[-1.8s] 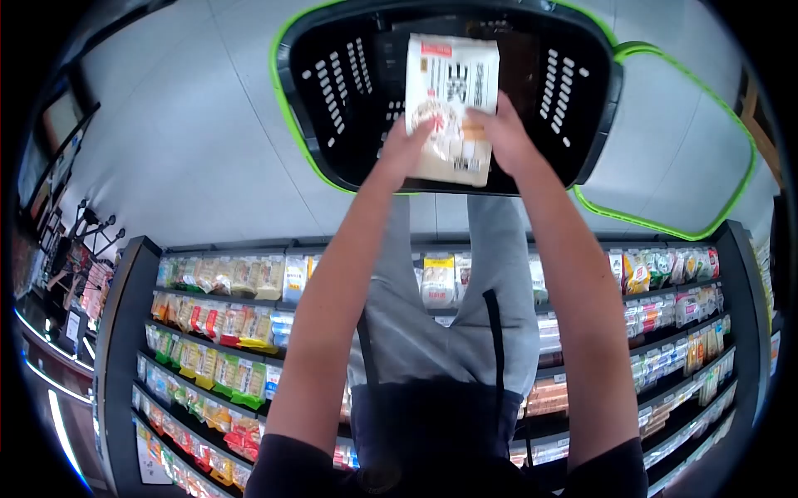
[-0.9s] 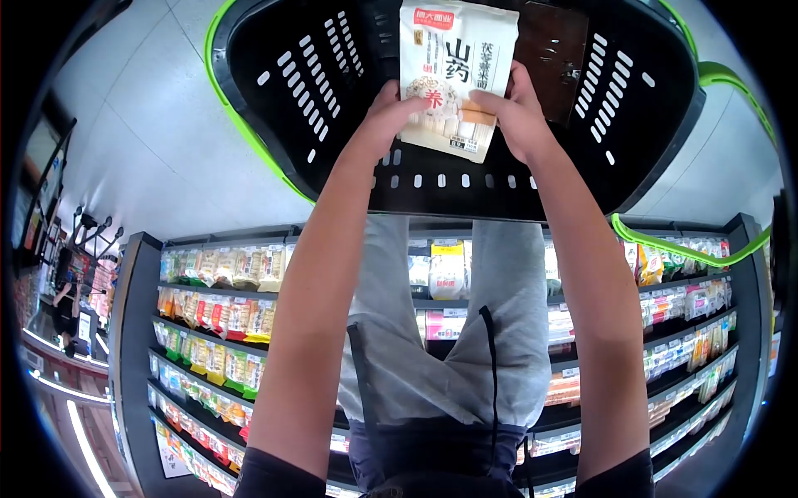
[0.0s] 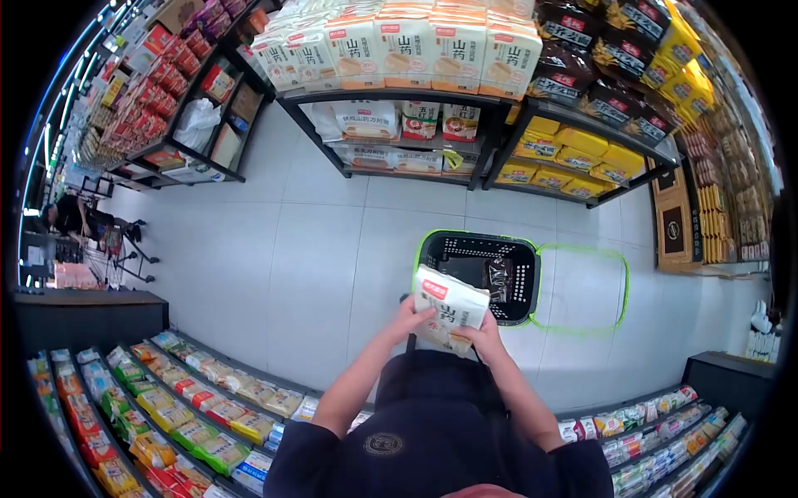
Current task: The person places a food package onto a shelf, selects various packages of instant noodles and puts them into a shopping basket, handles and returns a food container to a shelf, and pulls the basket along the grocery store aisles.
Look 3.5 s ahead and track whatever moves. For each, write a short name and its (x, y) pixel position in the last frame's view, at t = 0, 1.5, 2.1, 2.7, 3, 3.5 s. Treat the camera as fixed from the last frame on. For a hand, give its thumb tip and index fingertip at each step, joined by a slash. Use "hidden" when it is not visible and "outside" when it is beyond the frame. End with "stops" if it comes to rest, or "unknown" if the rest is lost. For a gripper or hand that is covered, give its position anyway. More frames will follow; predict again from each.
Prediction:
white yam noodle package: (449, 308) (236, 177) (249, 48) (277, 66) stops
left hand: (433, 311)/(435, 297) (215, 178)/(217, 181) (232, 42)/(235, 44) (262, 76)/(261, 61) (271, 119)/(274, 115) (258, 171)/(257, 172)
right hand: (458, 330)/(464, 303) (242, 182)/(243, 170) (260, 53)/(266, 42) (279, 84)/(288, 76) (285, 172)/(294, 174) (268, 280)/(270, 283)

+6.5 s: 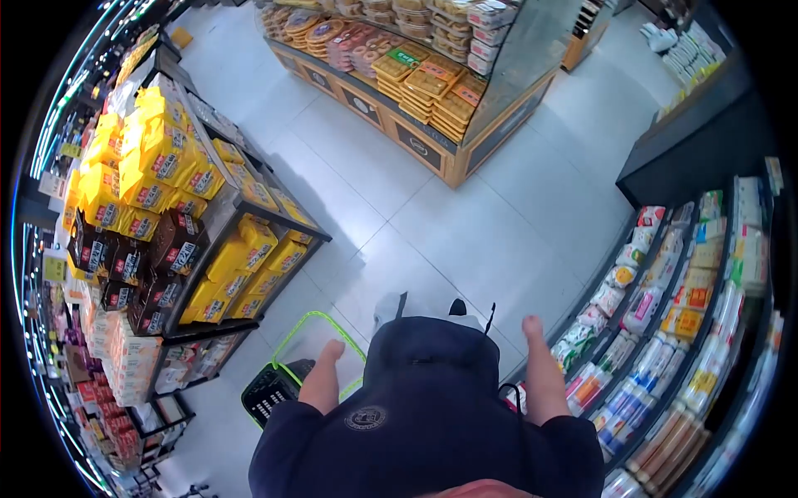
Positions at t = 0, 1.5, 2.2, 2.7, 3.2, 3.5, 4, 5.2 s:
yellow noodle package: (165, 152) (154, 142) (161, 121) (217, 102) (290, 132) (342, 156) (400, 304) outside
left hand: (342, 346)/(341, 351) (142, 124)/(136, 127) (146, 100)/(143, 103) (199, 87)/(205, 84) (269, 107)/(278, 107) (317, 125)/(328, 123) (352, 269)/(360, 271) outside
right hand: (527, 318)/(525, 321) (275, 74)/(276, 77) (184, 111)/(176, 119) (191, 99)/(183, 109) (260, 112)/(261, 114) (305, 130)/(304, 135) (353, 276)/(354, 285) outside

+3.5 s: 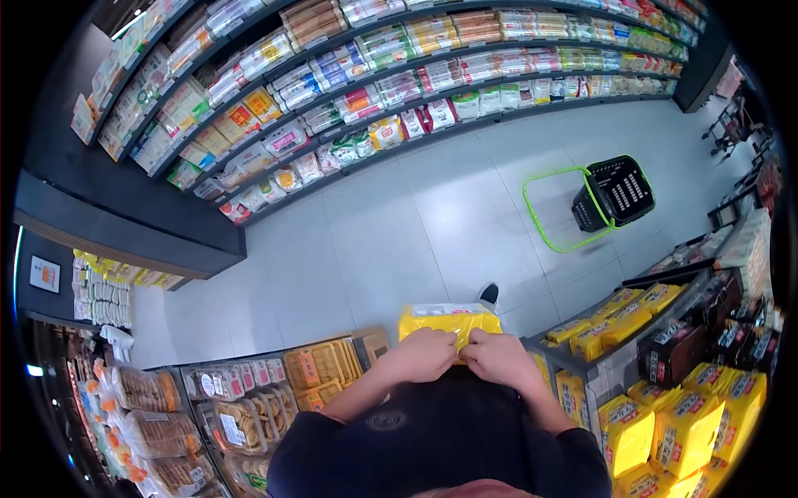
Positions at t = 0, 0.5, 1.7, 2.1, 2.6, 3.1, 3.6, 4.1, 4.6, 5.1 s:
yellow noodle package: (449, 325) (444, 180) (537, 62) (588, 68) (635, 104) (639, 129) (635, 177) (614, 198) (603, 201) (605, 203)
left hand: (454, 360)/(442, 358) (472, 178)/(469, 181) (539, 35)/(538, 38) (589, 42)/(589, 44) (651, 72)/(653, 74) (652, 112)/(648, 112) (650, 158)/(648, 160) (625, 187)/(623, 187) (615, 195)/(614, 195) (617, 186)/(618, 191)
right hand: (470, 360)/(474, 358) (475, 178)/(479, 176) (539, 43)/(541, 48) (591, 47)/(591, 52) (642, 80)/(637, 85) (651, 99)/(648, 104) (650, 147)/(649, 155) (629, 179)/(626, 182) (617, 182)/(612, 190) (608, 178)/(607, 184)

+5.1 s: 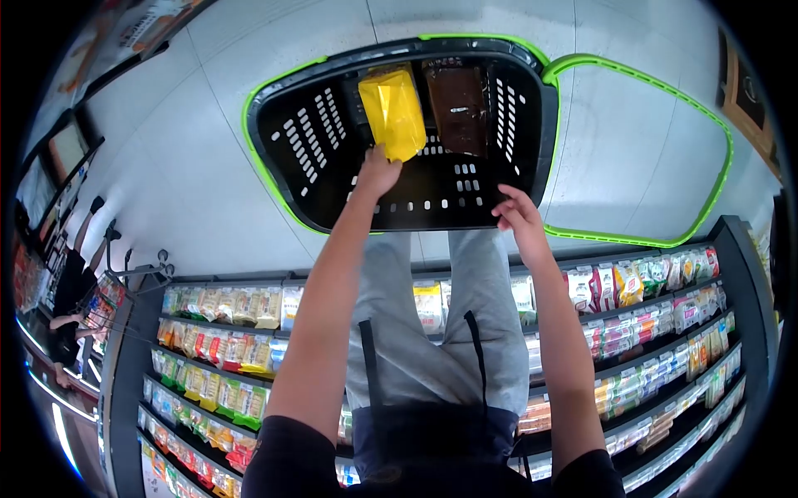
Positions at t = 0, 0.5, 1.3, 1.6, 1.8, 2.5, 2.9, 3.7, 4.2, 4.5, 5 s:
black shopping basket with green handle: (401, 134) (401, 134) (401, 134) (490, 222) (502, 227) (624, 487) outside outside (224, 486) (151, 422) (114, 385)
yellow noodle package: (393, 112) (374, 115) stops
left hand: (395, 160)/(381, 143) (321, 272)/(325, 268) (462, 422)/(459, 411) (460, 434)/(458, 425) (467, 439)/(465, 431) (619, 480)/(618, 461) (584, 460)/(569, 447) (566, 478)/(553, 456) outside/(503, 488) outside/(346, 488) (197, 467)/(199, 445)
right hand: (504, 209)/(499, 189) (527, 375)/(526, 366) (680, 263)/(686, 247) (688, 248)/(684, 232) (695, 248)/(686, 235) (578, 462)/(570, 449) (651, 409)/(666, 384) (621, 457)/(637, 450) outside outside (123, 434)/(128, 417)

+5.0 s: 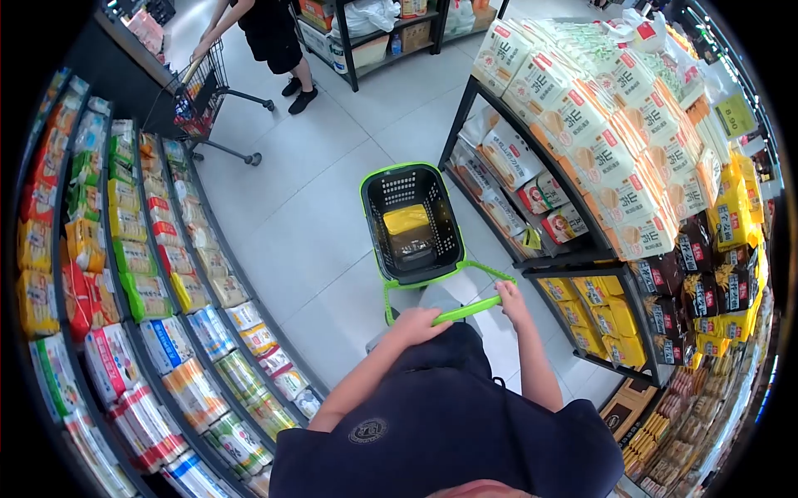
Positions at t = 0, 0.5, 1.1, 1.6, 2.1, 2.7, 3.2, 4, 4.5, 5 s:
black shopping basket with green handle: (413, 225) (397, 149) (360, 77) (376, 40) (408, 37) (418, 23) (427, 12) (479, 37) (496, 17) outside
left hand: (448, 325)/(436, 320) (417, 220)/(408, 224) (356, 108)/(352, 116) (349, 65)/(344, 74) (337, 49)/(332, 54) (362, 15)/(358, 18) outside/(384, 1) outside (448, 10)/(443, 11) (451, 8)/(453, 11)
right hand: (497, 289)/(495, 292) (472, 203)/(466, 205) (420, 120)/(428, 135) (398, 98)/(394, 105) (382, 52)/(389, 65) (404, 24)/(407, 37) (427, 8)/(427, 19) (463, 15)/(459, 26) (476, 32)/(474, 37) (464, 18)/(472, 28)

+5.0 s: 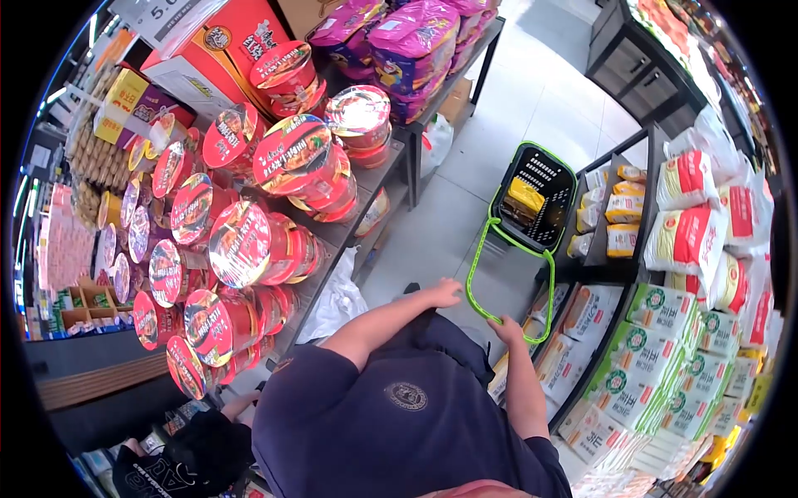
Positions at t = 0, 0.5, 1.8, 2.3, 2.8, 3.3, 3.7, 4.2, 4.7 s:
black shopping basket with green handle: (534, 197) (554, 173) (551, 159) stops
pink instant noodle multipack: (414, 44) (414, 44) (420, 41) (462, 19) (589, 115) (599, 154) (575, 135) (574, 155) (555, 177)
left hand: (459, 299)/(462, 291) (372, 308)/(366, 310) (409, 17)/(403, 21) outside (600, 88)/(598, 85) (607, 129)/(603, 129) (587, 115)/(583, 115) (552, 112)/(544, 114) (560, 143)/(555, 143)
right hand: (488, 321)/(500, 320) (521, 305)/(529, 300) (506, 258)/(504, 261) (529, 222)/(526, 224) (585, 159)/(581, 158) (610, 145)/(594, 140) (582, 134)/(573, 131) (585, 142)/(579, 149) (564, 169)/(559, 175)

